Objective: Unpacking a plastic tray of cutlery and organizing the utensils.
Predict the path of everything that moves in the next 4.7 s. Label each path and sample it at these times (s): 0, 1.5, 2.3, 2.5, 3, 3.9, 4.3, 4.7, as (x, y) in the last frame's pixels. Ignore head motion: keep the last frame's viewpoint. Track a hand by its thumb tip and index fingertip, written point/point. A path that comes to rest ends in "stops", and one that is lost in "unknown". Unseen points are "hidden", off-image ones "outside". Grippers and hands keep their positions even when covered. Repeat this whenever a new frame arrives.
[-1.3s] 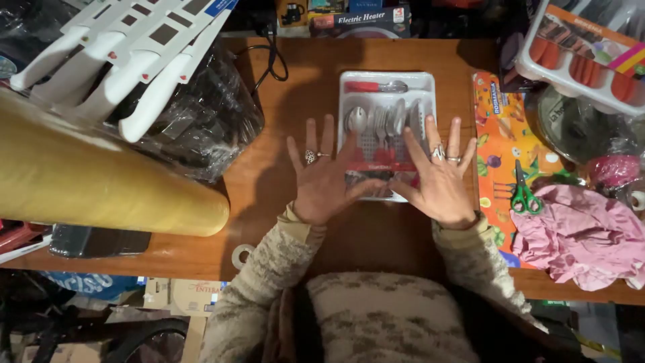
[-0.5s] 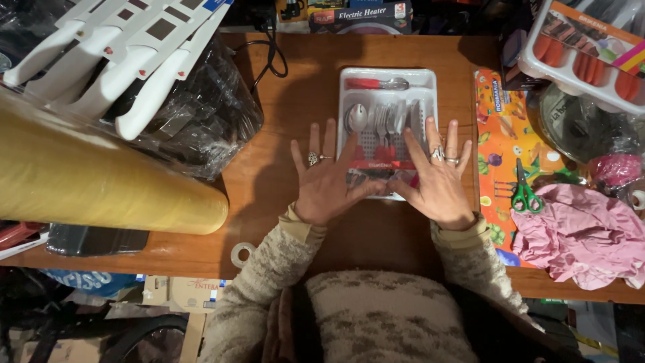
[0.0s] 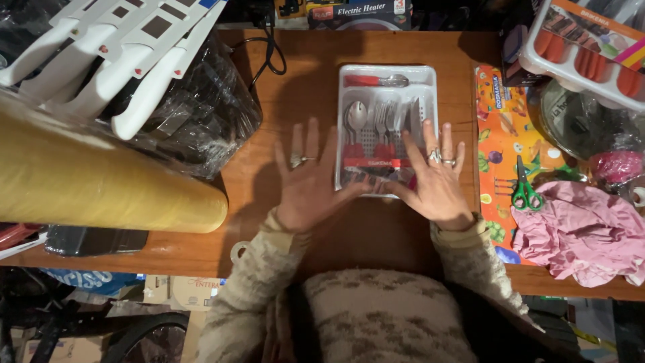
white tray of red-handled cutlery: (387, 131) (389, 136) (389, 136) (389, 136) (390, 142) (391, 147) (388, 149) (383, 148)
left hand: (367, 188)/(330, 130) (360, 194)/(368, 169) (347, 215)/(367, 174) (388, 190)/(387, 147) (392, 161)/(385, 123) (373, 94)/(366, 86) (368, 91)/(363, 86) (353, 85)/(351, 81)
right hand: (388, 186)/(408, 134) (398, 202)/(392, 178) (460, 210)/(446, 180) (424, 177)/(427, 148) (395, 174)/(404, 146) (373, 153)/(385, 106) (378, 102)/(391, 81) (408, 83)/(410, 85)

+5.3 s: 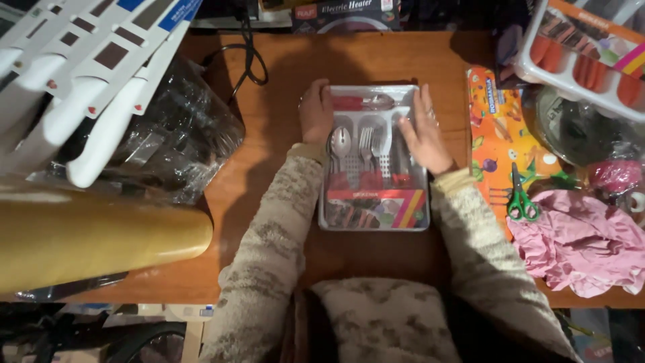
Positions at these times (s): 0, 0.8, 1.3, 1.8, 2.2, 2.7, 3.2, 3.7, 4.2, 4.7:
white tray of red-handled cutlery: (374, 156) (373, 160) (372, 162) (376, 166) (376, 165) (361, 149) (359, 148) (357, 153) (359, 151) (367, 155)
left hand: (326, 88)/(325, 81) (341, 181)/(317, 152) (371, 239)/(358, 179) (374, 236)/(357, 179) (363, 244)/(350, 189) (349, 225)/(329, 178) (341, 224)/(315, 179) (333, 213)/(305, 178) (354, 235)/(328, 184) (342, 229)/(320, 183)
right hand: (403, 119)/(421, 88) (414, 166)/(425, 140) (377, 232)/(385, 188) (375, 265)/(369, 226) (396, 246)/(377, 228) (390, 220)/(386, 211) (398, 217)/(420, 185) (417, 207)/(428, 188) (413, 198)/(423, 203) (376, 239)/(400, 222)

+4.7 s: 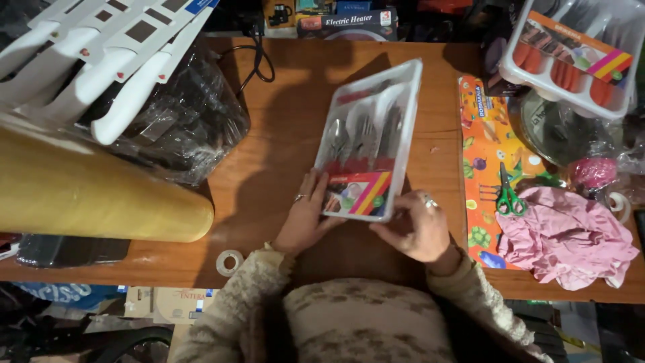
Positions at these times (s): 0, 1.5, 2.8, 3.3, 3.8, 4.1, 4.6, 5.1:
white tray of red-handled cutlery: (369, 143) (370, 163) (359, 153) (339, 144) (327, 134) (338, 151) (345, 156) (342, 159)
left hand: (342, 219)/(322, 173) (332, 229)/(327, 191) (322, 218)/(314, 183) (285, 162)/(279, 145) (267, 128)/(260, 121) (280, 136)/(263, 125) (294, 146)/(274, 129) (302, 166)/(280, 141)
right hand: (375, 222)/(398, 205) (344, 243)/(337, 212) (428, 119)/(429, 101) (423, 129)/(417, 111) (418, 151)/(412, 134) (415, 176)/(428, 144) (400, 189)/(427, 148) (383, 174)/(409, 132)

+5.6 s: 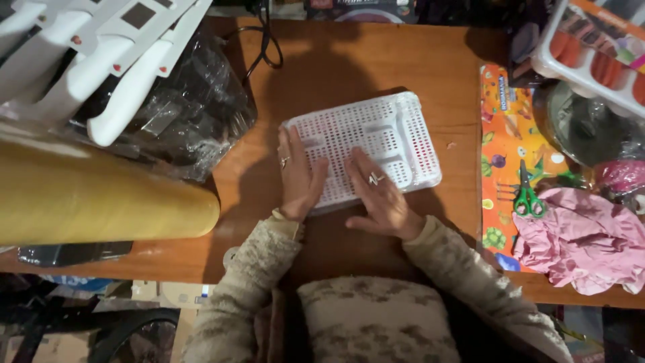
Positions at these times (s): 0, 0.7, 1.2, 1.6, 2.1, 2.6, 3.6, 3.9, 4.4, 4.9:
white tray of red-handled cutlery: (361, 152) (370, 158) (368, 153) (364, 149) (366, 151) (367, 153) (352, 157) (346, 155) (374, 142) (382, 146)
left hand: (323, 159)/(293, 128) (295, 124)/(281, 99) (300, 120)/(291, 90) (305, 113)/(295, 88) (305, 113)/(302, 93) (314, 117)/(303, 98) (293, 122)/(293, 119) (300, 154)/(282, 125) (364, 207)/(373, 182) (391, 216)/(417, 207)
right hand: (344, 215)/(354, 157) (451, 75)/(432, 54) (384, 105)/(380, 70) (337, 146)/(329, 104) (300, 195)/(299, 139) (343, 222)/(347, 166) (414, 179)/(433, 150) (410, 184)/(430, 148) (444, 146)/(440, 133) (451, 186)/(452, 181)

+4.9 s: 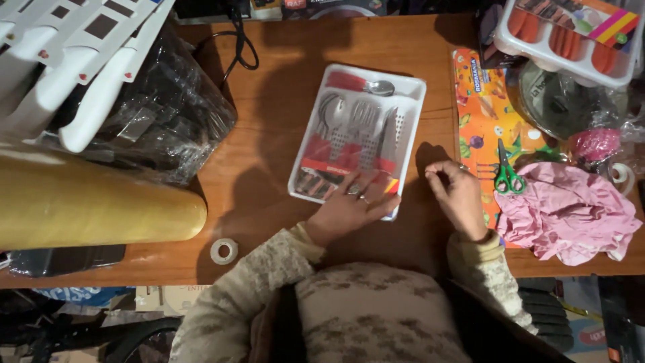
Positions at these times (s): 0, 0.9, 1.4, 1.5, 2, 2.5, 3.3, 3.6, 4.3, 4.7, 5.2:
white tray of red-handled cutlery: (358, 140) (362, 142) (364, 142) (366, 142) (382, 157) (388, 160) (478, 166) (478, 166) (478, 177) (481, 185) (481, 185)
green-handled scissors: (506, 170) (506, 170) (506, 170) (506, 170) (506, 170) (502, 171) (549, 175) (550, 176) (545, 174) (551, 182) (551, 182)
left hand: (373, 207)/(395, 196) (272, 182)/(275, 171) (293, 169)/(281, 157) (309, 173)/(287, 153) (337, 195)/(322, 183) (346, 189)/(344, 172) (441, 195)/(434, 171) (444, 203)/(438, 167) (441, 216)/(439, 175) (395, 196)/(390, 169) (315, 179)/(321, 159)
right hand: (429, 174)/(431, 169) (389, 194)/(403, 180) (402, 193)/(407, 169) (399, 191)/(404, 165) (419, 199)/(425, 174) (487, 187)/(519, 180) (555, 187)/(567, 172) (551, 185)/(561, 173) (541, 182)/(551, 168) (590, 158)/(621, 131) (595, 50)/(547, 47)

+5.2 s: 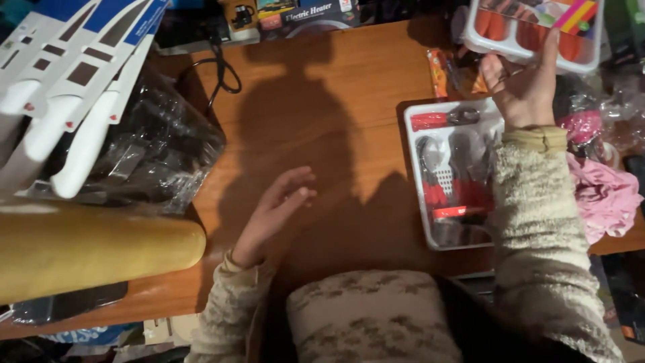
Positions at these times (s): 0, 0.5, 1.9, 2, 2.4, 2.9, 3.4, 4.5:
white tray of red-handled cutlery: (466, 173) (466, 173) (466, 173) (466, 173) (470, 175) (459, 173) (463, 166) (460, 158)
white tray of orange-handled cutlery: (536, 16) (525, 24) (321, 175) (322, 174) (324, 168) stops
left hand: (304, 192)/(308, 171) (301, 201)/(306, 183) (293, 202)/(269, 169) (292, 202)/(270, 169) (300, 204)/(282, 173) (302, 206)/(286, 175) (302, 207)/(290, 178) (304, 208)/(295, 179)
right hand: (557, 32)/(512, 34) (521, 64)/(506, 55) (468, 217)/(479, 195) (499, 208)/(544, 190) (514, 211)/(539, 222) (489, 213)/(515, 225) (516, 193)/(529, 192) (544, 190)/(522, 173)

